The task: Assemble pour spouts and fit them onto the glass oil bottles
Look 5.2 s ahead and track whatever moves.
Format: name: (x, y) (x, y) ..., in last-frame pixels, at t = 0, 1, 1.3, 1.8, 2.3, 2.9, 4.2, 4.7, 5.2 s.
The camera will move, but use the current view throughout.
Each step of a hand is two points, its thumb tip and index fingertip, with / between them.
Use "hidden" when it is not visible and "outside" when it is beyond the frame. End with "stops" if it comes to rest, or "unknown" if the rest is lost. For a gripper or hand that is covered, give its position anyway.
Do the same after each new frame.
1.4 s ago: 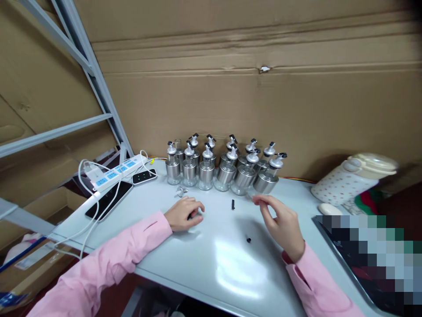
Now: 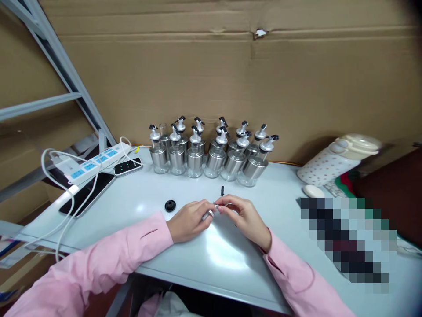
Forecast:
silver pour spout body: (213, 211) (211, 213) (211, 214) (215, 215) (213, 213) (213, 212) (214, 214) (224, 199) (236, 209)
small black spout cap: (236, 225) (236, 225) (234, 225) (221, 207) (220, 207) (222, 207) (223, 211) (233, 194) (230, 199)
left hand: (209, 216)/(216, 214) (204, 214)/(210, 214) (204, 216)/(210, 216) (205, 219)/(214, 221) (205, 217)/(214, 220) (205, 214)/(214, 217) (204, 213)/(213, 218) (201, 210)/(212, 204) (201, 205)/(197, 203)
right hand: (219, 207)/(215, 208) (229, 217)/(228, 215) (234, 223)/(234, 226) (223, 208)/(220, 207) (223, 206)/(220, 205) (222, 212)/(222, 209) (223, 208)/(224, 196) (234, 196)/(237, 186) (230, 196)/(228, 194)

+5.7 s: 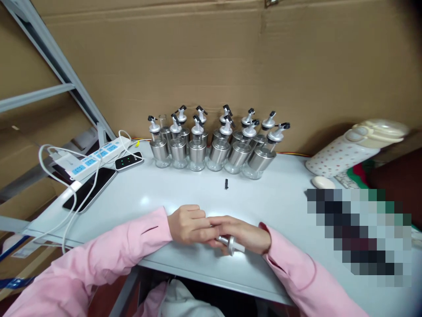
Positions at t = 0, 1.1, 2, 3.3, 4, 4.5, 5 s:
silver pour spout body: (232, 245) (235, 221) (225, 224) (226, 208) (223, 204) (224, 208) (224, 209)
black ribbed stopper: hidden (202, 215) (209, 207) (219, 209) (215, 205) (216, 210) (216, 212)
small black spout cap: (218, 238) (223, 210) hidden hidden (234, 201) hidden hidden
left hand: (216, 247)/(220, 238) (203, 219)/(214, 209) (205, 214)/(210, 201) (212, 211)/(206, 211) (210, 206)/(210, 204) (212, 214)/(214, 206) (209, 219)/(208, 214)
right hand: (210, 235)/(203, 238) (220, 202)/(213, 207) (216, 206)/(214, 208) (222, 193)/(229, 199) (225, 203)/(220, 192) (210, 219)/(215, 198) (210, 221)/(221, 208)

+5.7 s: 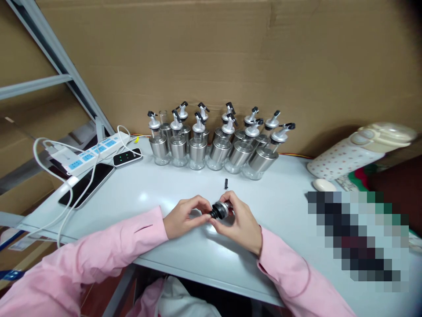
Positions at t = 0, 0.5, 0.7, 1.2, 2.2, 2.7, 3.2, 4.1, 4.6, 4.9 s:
silver pour spout body: (225, 209) (227, 214) (228, 213) (223, 210) (226, 210) (222, 202) (217, 203) (211, 205) (208, 201) (210, 201)
black ribbed stopper: (218, 211) (220, 215) (221, 215) (217, 212) (222, 214) (218, 207) (214, 207) (211, 209) (208, 207) (204, 207)
left hand: (210, 217)/(209, 213) (211, 220)/(212, 218) (212, 221)/(212, 219) (209, 215)/(205, 218) (211, 214)/(212, 216) (213, 219)/(213, 205) (211, 207)/(212, 202) (211, 216)/(210, 204) (211, 215)/(213, 202) (203, 213)/(214, 209)
right hand: (212, 218)/(222, 208) (215, 222)/(227, 215) (216, 221)/(227, 217) (210, 218)/(216, 211) (211, 213)/(220, 218) (214, 207)/(212, 207) (210, 211)/(206, 196) (216, 216)/(212, 207) (216, 209)/(214, 203) (229, 195)/(226, 192)

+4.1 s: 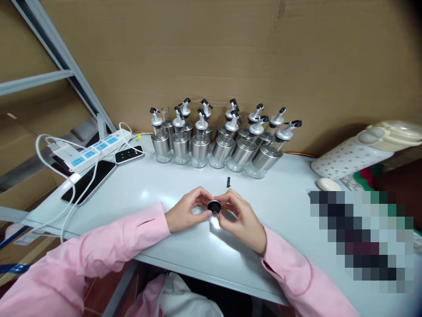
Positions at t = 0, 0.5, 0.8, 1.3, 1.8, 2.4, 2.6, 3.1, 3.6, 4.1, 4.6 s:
black ribbed stopper: (214, 208) (211, 205) (207, 205) (203, 205) (201, 205) (203, 210) stops
small black spout cap: hidden hidden (217, 191) (212, 190) (214, 193) (219, 200) stops
black spout lever: (228, 181) (228, 181) (229, 184) (219, 203) (213, 211) (219, 208) (224, 209) (222, 209) stops
left hand: (214, 215)/(212, 202) (214, 213)/(216, 200) (206, 211)/(217, 208) (210, 210)/(214, 207) (207, 210)/(211, 198) (204, 215)/(218, 210) (206, 215)/(215, 203) (204, 219)/(218, 196) (205, 219)/(219, 194) (203, 217)/(221, 195) (204, 217)/(223, 198)
right hand: (219, 215)/(214, 206) (218, 207)/(217, 202) (232, 194)/(229, 191) (224, 197)/(221, 193) (216, 206)/(214, 200) (221, 201)/(227, 205) (220, 200)/(221, 200) (220, 202)/(219, 201) (221, 202)/(215, 199) (220, 205)/(215, 199) (221, 206)/(216, 200)

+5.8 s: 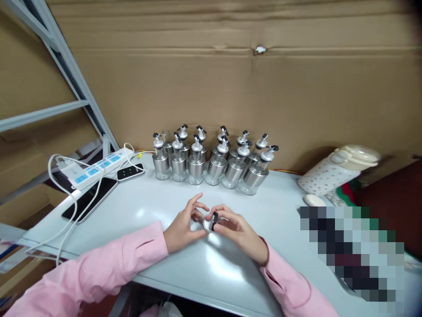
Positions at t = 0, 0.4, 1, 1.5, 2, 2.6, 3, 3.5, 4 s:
silver pour spout body: (209, 225) (223, 212) (224, 214) (221, 215) (223, 216) (233, 207) (240, 200) (220, 191) (219, 193)
black spout lever: (214, 220) (231, 202) (228, 205) (218, 211) (220, 213) (230, 206) (246, 202) (232, 182) (234, 191)
steel-sleeved glass oil bottle: (168, 151) (168, 151) (166, 150) (119, 123) (198, 207) (205, 208) (215, 210) stops
left hand: (207, 232)/(204, 195) (180, 183)/(179, 169) (175, 138)/(168, 138) (112, 100)/(105, 96) (201, 191)/(201, 185) (214, 223)/(206, 192) (219, 235)/(219, 204) stops
right hand: (213, 226)/(208, 224) (229, 209)/(219, 207) (228, 211)/(224, 199) (220, 219)/(213, 207) (218, 220)/(215, 211) (229, 211)/(228, 203) (244, 189)/(244, 180) (226, 171)/(223, 160) (226, 177)/(222, 156)

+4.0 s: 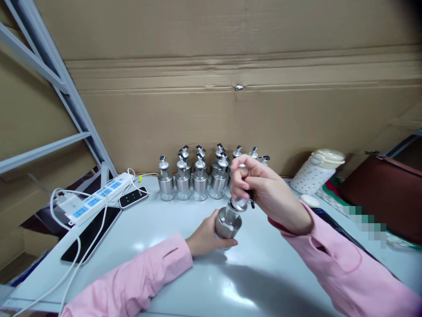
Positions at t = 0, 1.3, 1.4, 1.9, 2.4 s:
silver pour spout body: (239, 203) (238, 209) (238, 210) (190, 200) (160, 169)
black spout lever: (251, 198) hidden hidden (192, 192) (157, 163)
steel-sleeved glass oil bottle: (228, 223) (229, 226) (229, 226) (192, 223) (164, 188)
left hand: (238, 245)/(230, 219) (238, 247)/(229, 223) (238, 248)/(229, 223) (201, 236)/(195, 212) (172, 195)/(160, 181)
right hand: (241, 187)/(235, 170) (230, 196)/(218, 195) (232, 198)/(223, 195) (237, 177)/(236, 168) (258, 186)/(261, 177)

